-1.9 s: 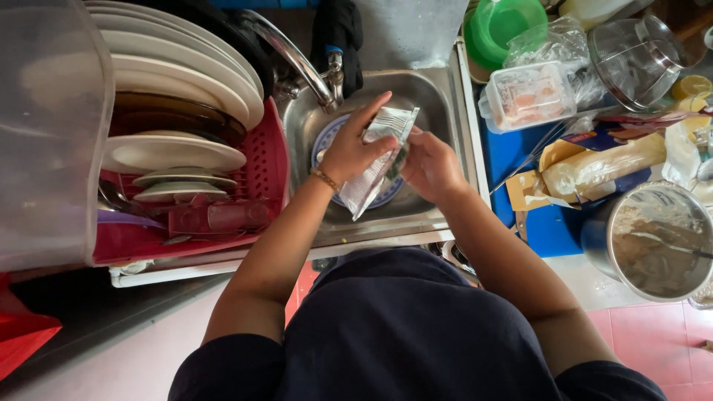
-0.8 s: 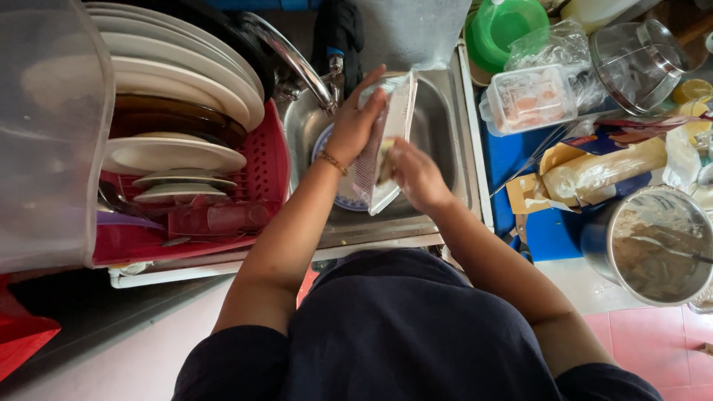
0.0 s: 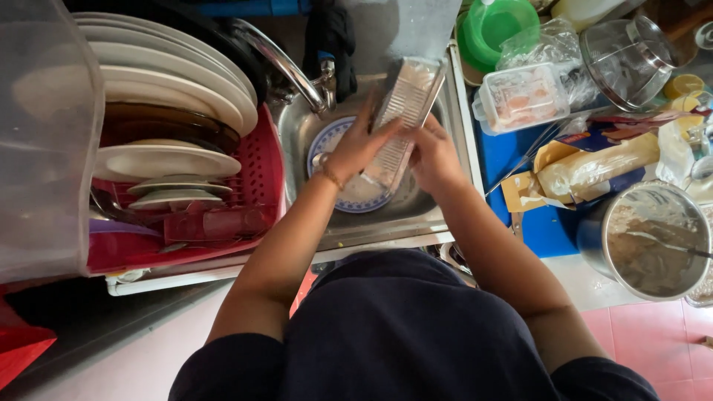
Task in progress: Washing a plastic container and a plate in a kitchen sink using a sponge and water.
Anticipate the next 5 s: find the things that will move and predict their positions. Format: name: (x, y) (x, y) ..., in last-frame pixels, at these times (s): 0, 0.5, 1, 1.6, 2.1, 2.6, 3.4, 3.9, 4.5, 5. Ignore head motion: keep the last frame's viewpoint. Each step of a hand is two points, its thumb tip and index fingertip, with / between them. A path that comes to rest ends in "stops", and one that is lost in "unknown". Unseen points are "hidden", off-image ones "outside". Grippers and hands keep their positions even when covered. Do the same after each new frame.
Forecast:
clear plastic container: (403, 123) (381, 118) (377, 113) (382, 123) (384, 136) (382, 109) (381, 106) (382, 103) (390, 136) (392, 139)
yellow sponge: (384, 171) (386, 177) (385, 172) (391, 144) (401, 97) (382, 146) (382, 160) (382, 174) (399, 166) (413, 159)
left hand: (407, 119)/(376, 88) (383, 99)/(371, 81) (359, 107)/(374, 108) (368, 112)/(382, 110) (373, 118)/(390, 124) (365, 96)/(383, 110) (367, 92)/(381, 100) (368, 89)/(380, 92) (372, 118)/(357, 83) (403, 157)/(374, 86)
right hand: (393, 122)/(399, 108) (363, 186)/(363, 178) (372, 176)/(371, 170) (387, 154)/(389, 135) (396, 109)/(400, 88) (370, 167)/(368, 138) (385, 171)/(370, 149) (387, 183)/(367, 162) (391, 143)/(391, 115) (412, 115)/(388, 111)

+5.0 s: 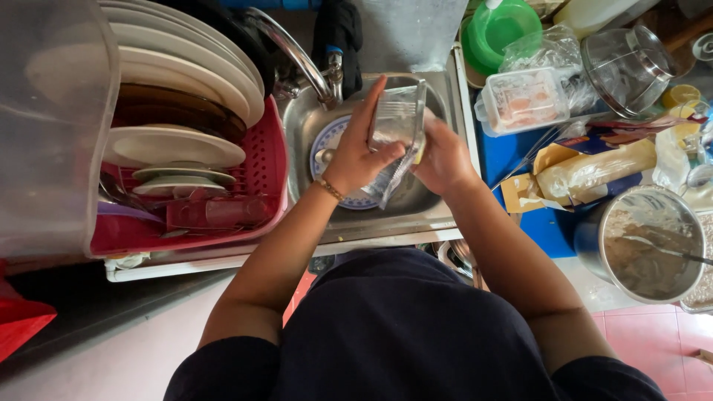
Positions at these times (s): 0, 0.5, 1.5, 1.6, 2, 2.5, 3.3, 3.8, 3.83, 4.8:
clear plastic container: (398, 134) (383, 141) (377, 128) (378, 128) (383, 142) (380, 122) (372, 134) (390, 164) (390, 164) (374, 161)
yellow sponge: (418, 154) (400, 144) (387, 166) (390, 151) (393, 92) (394, 160) (384, 163) (409, 121) (408, 119) (393, 136)
left hand: (408, 151)/(382, 81) (383, 116)/(376, 73) (357, 92)/(364, 65) (359, 93)/(364, 64) (361, 93)/(372, 69) (368, 85)/(368, 57) (352, 95)/(356, 70) (383, 123)/(380, 95) (384, 122)/(380, 94) (370, 122)/(365, 94)
right hand: (418, 110)/(395, 106) (393, 145)/(384, 121) (386, 172)/(383, 165) (388, 152)/(382, 140) (406, 106)/(387, 90) (393, 168)/(385, 149) (375, 178)/(370, 155) (401, 125)/(406, 104) (402, 126)/(406, 106) (384, 141)/(391, 128)

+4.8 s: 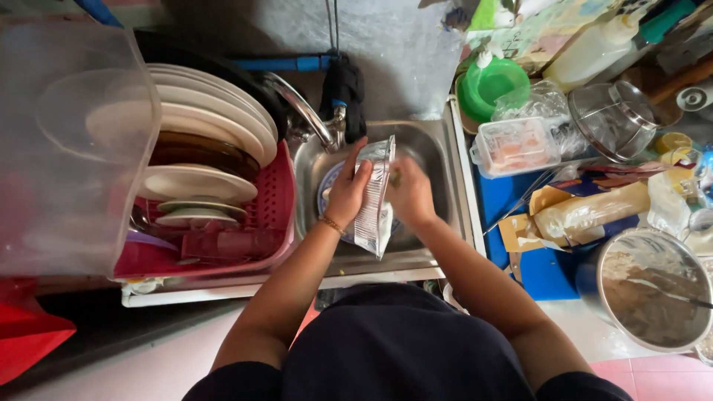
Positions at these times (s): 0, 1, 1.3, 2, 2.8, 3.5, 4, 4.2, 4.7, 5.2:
clear plastic container: (373, 198) (364, 195) (359, 195) (357, 193) (345, 204) (358, 196) (367, 188) (365, 189) (362, 202) (343, 197)
yellow sponge: (393, 176) (514, 77) (507, 81) stops
left hand: (369, 163)/(366, 140) (330, 162)/(355, 164) (331, 166)/(343, 172) (330, 150)/(318, 142) (326, 167)/(299, 148) (336, 191)/(332, 193) (346, 173)/(344, 179) (342, 173)/(340, 177) (338, 172)/(330, 168) (329, 177)/(320, 178)
right hand: (385, 181)/(391, 169) (523, 81)/(531, 67) (496, 91)/(491, 80) (355, 220)/(357, 198) (335, 167)/(337, 172) (363, 163)/(376, 149) (387, 173)/(391, 176) (390, 169)/(394, 171) (374, 171)/(377, 168) (346, 165)/(350, 159)

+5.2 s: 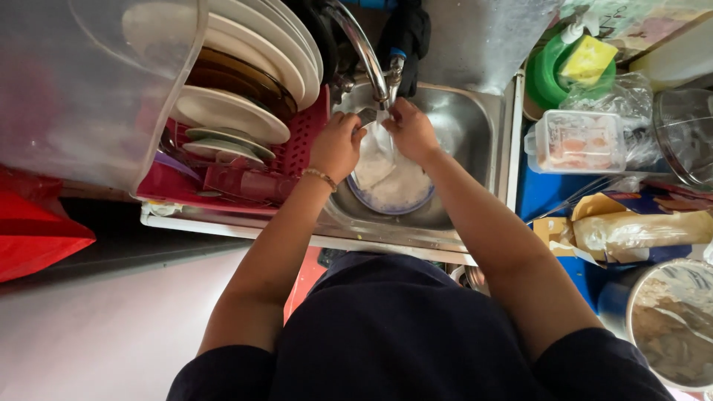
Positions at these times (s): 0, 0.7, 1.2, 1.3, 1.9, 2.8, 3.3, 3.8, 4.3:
clear plastic container: (377, 156) (403, 158) (385, 147) (379, 142) (401, 145) (408, 161) (415, 171) (416, 173) (422, 168)
left hand: (367, 130)/(357, 130) (396, 123)/(380, 125) (389, 137)/(386, 131) (374, 125)/(374, 121) (395, 108)/(388, 121) (384, 122)/(376, 123) (370, 132)/(374, 139) (393, 124)/(379, 123) (388, 117)/(388, 131)
right hand: (386, 121)/(391, 115) (414, 109)/(425, 110) (383, 116)/(381, 125) (374, 114)/(379, 124) (429, 123)/(428, 128) (425, 219)/(420, 211) (460, 206)/(455, 179) (460, 192)/(463, 175) (464, 174)/(461, 165)

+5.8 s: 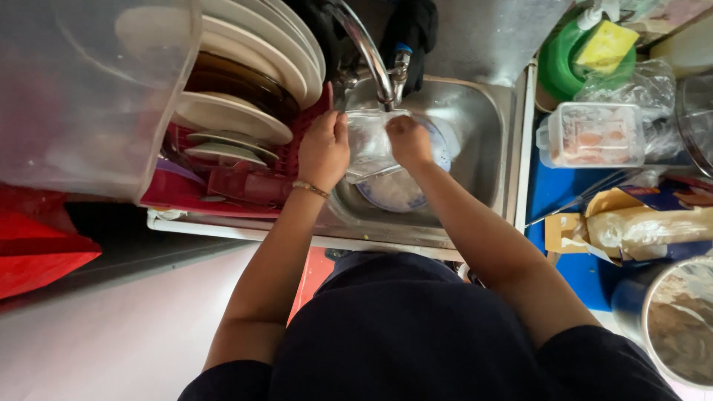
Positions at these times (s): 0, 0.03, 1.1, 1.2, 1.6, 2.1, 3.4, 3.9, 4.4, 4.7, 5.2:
clear plastic container: (371, 146) (374, 145) (408, 135) (404, 137) (404, 141) (406, 139) (405, 142) (403, 142) (424, 146) (427, 147) (433, 143)
left hand: (346, 118)/(341, 115) (350, 119)/(345, 115) (374, 116)/(373, 111) (373, 117)/(373, 112) (367, 129)/(364, 121) (363, 125)/(366, 125) (364, 132)/(360, 129) (356, 126)/(358, 126) (374, 126)/(376, 130) (377, 125)/(376, 126) (388, 118)/(375, 117)
right hand: (387, 126)/(389, 125) (388, 130)/(387, 128) (396, 158)/(397, 144) (403, 149)/(408, 140) (378, 127)/(384, 127) (364, 131)/(361, 135) (374, 145)/(373, 139) (451, 141)/(475, 121) (485, 139)/(480, 144) (487, 145)/(482, 145) (488, 147)/(483, 133)

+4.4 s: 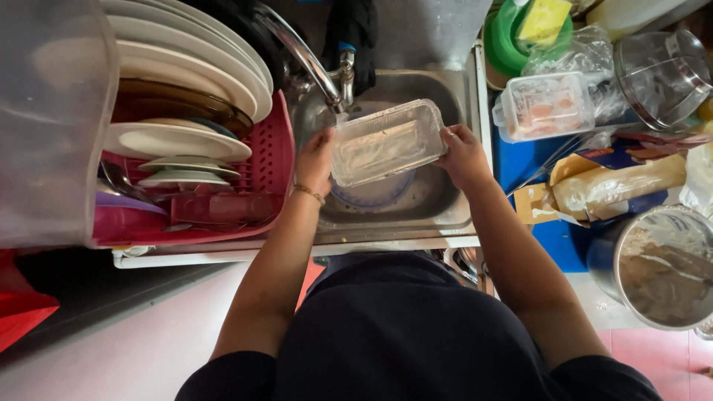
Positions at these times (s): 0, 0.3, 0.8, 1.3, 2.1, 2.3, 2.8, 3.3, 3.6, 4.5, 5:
clear plastic container: (387, 143) (389, 143) (394, 138) (390, 148) (397, 147) (399, 145) (389, 145) (389, 155) (396, 155) (389, 153) (400, 150)
left hand: (333, 130)/(336, 133) (335, 129)/(336, 129) (345, 121)/(334, 120) (336, 117)/(342, 121) (358, 122)/(353, 128) (357, 123)/(348, 133) (340, 124)/(340, 126) (340, 139)/(338, 138) (350, 141)/(345, 140) (349, 132)/(342, 128) (351, 126)/(346, 132)
right hand: (444, 126)/(441, 132) (446, 133)/(442, 133) (448, 134)/(442, 121) (440, 135)/(420, 144) (446, 125)/(437, 122) (450, 127)/(438, 122) (437, 125)/(414, 128) (433, 150)/(424, 153) (442, 148)/(434, 152) (431, 151)/(426, 160) (447, 144)/(444, 133)

